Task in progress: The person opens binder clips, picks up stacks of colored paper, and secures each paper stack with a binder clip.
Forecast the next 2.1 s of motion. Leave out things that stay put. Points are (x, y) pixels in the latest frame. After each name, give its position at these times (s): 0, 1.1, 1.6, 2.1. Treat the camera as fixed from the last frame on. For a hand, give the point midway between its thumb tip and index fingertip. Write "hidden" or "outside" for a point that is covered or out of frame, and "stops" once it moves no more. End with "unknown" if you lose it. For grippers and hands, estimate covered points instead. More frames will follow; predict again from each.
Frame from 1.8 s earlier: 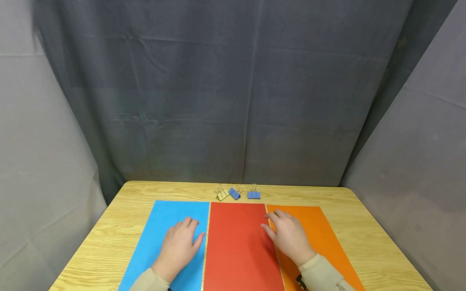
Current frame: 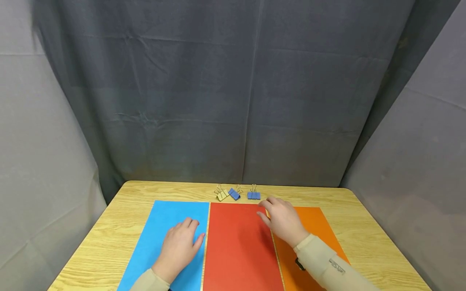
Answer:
right hand: (265, 209) (257, 209) (255, 207) (253, 204)

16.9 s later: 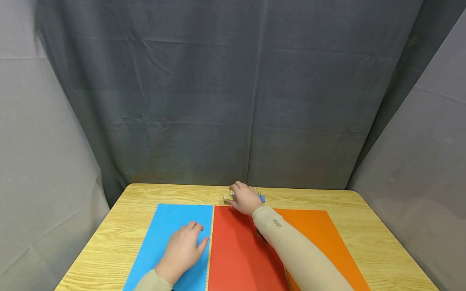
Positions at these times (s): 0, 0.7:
left hand: (213, 233) (206, 221)

